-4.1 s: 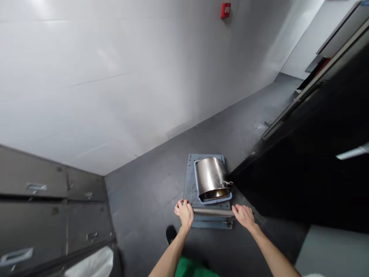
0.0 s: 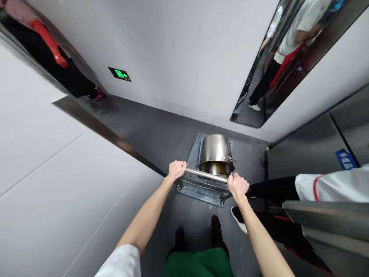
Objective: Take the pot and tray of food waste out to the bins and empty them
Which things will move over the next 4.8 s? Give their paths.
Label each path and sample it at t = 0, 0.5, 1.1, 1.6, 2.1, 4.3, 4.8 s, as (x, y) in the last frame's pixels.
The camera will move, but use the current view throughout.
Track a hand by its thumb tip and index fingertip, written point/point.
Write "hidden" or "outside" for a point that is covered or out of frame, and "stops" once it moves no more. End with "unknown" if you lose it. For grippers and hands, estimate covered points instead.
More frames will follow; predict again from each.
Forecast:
blue-grey platform trolley with steel handle: (206, 172) (206, 157) (183, 144) (158, 139) (139, 131) (131, 138) (131, 138)
large stainless steel pot: (216, 154) (208, 123) (172, 112) (127, 100) (98, 92) hidden (72, 99)
light blue plastic tray: (216, 168) (214, 136) (180, 119) (138, 106) (111, 96) (114, 122) (110, 108)
left hand: (183, 162)/(183, 169) (201, 171)/(203, 181) (169, 137)/(175, 143) (113, 141)/(122, 146) (82, 123)/(91, 129) unknown
right hand: (232, 177)/(232, 180) (247, 156)/(246, 159) (197, 111)/(197, 113) (151, 100)/(152, 103) (124, 92)/(127, 95) (113, 104)/(118, 106) (77, 88)/(79, 92)

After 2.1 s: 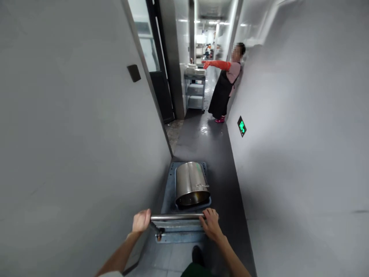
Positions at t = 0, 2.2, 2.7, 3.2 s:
blue-grey platform trolley with steel handle: (184, 203) (182, 181) stops
large stainless steel pot: (191, 185) hidden (189, 137) (202, 125)
light blue plastic tray: (193, 200) (189, 161) (196, 160) (202, 141)
right hand: (201, 216)/(201, 216) (203, 152)/(204, 155) (198, 136)/(196, 137) (202, 124)/(203, 126)

